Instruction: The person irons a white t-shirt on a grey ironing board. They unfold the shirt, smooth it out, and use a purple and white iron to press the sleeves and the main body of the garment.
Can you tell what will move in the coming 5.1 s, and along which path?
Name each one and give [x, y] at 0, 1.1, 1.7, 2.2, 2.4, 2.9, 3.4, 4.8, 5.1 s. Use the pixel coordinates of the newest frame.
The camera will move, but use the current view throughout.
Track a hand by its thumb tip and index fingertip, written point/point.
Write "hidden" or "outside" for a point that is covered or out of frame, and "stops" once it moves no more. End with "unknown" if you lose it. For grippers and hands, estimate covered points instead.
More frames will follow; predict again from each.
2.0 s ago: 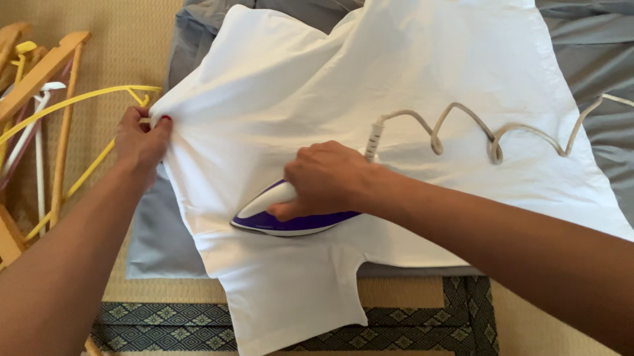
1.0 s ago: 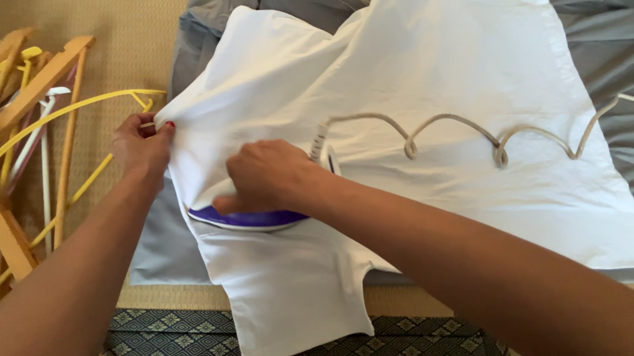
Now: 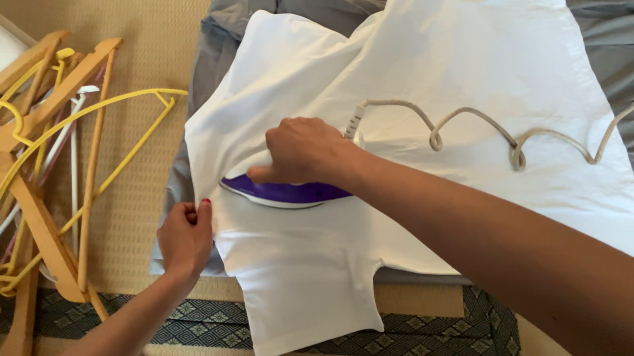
purple and white iron: [292, 182] [280, 204] [278, 185] [338, 214] [385, 222] [427, 220] [391, 190] [487, 168] [497, 199]
white t-shirt: [401, 148] [400, 148] [405, 151] [396, 142] [392, 144] [385, 143] [383, 143] [391, 142] [391, 142]
left hand: [207, 202]/[200, 212] [216, 227]/[213, 233] [198, 192]/[201, 208] [197, 182]/[194, 192] [195, 182]/[192, 193] [189, 182]/[187, 194] [187, 182]/[186, 195] [376, 196]/[366, 159] [370, 201]/[359, 163]
right hand: [254, 176]/[293, 163] [241, 204]/[281, 185] [230, 181]/[265, 165] [301, 214]/[347, 203] [350, 223]/[398, 216] [400, 224]/[438, 211] [354, 179]/[397, 178] [452, 150]/[506, 157] [462, 183]/[508, 192]

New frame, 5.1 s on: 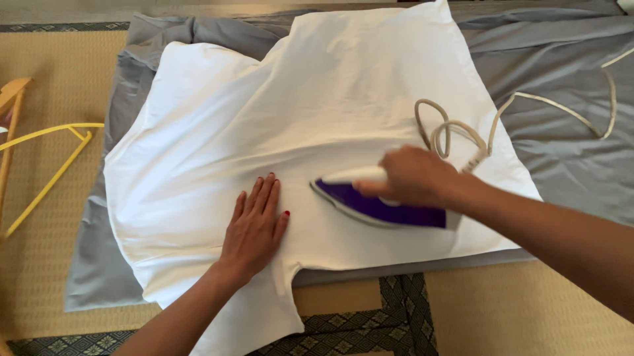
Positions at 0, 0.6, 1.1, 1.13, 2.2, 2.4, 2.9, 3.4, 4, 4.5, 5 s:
purple and white iron: [386, 199] [495, 211] [458, 192] [450, 188] [400, 214] [382, 179] [417, 212] [506, 183] [518, 190] [494, 194] [457, 159]
left hand: [286, 213]/[274, 180] [319, 222]/[310, 186] [314, 223]/[303, 186] [313, 223]/[302, 186] [301, 226]/[288, 191] [300, 225]/[288, 190] [342, 221]/[329, 184] [358, 224]/[347, 186] [356, 224]/[346, 187] stops
right hand: [356, 188]/[397, 192] [478, 208]/[506, 199] [441, 190]/[468, 180] [431, 186]/[461, 177] [371, 216]/[409, 212] [353, 174]/[393, 171] [389, 204]/[426, 200] [484, 167]/[521, 178] [501, 183]/[528, 181] [479, 198]/[499, 181] [434, 134]/[460, 148]

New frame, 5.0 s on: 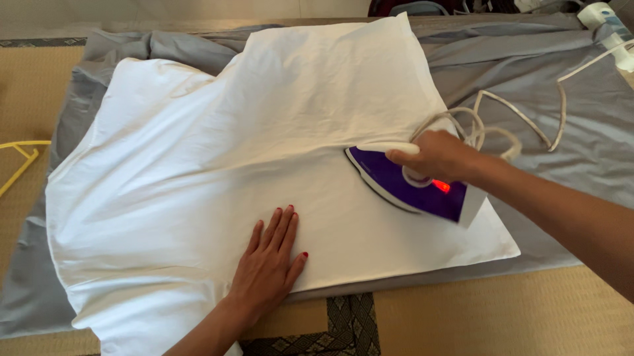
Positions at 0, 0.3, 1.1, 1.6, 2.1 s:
purple and white iron: [416, 183] [414, 244] [425, 188] [485, 253] [489, 194]
left hand: [303, 254]/[292, 213] [305, 254]/[293, 214] [339, 254]/[327, 211] [296, 242]/[281, 202] [298, 245]/[284, 205]
right hand: [391, 156]/[420, 171] [390, 217]/[405, 227] [408, 152]/[428, 166] [473, 217]/[477, 194] [483, 156]/[477, 140]

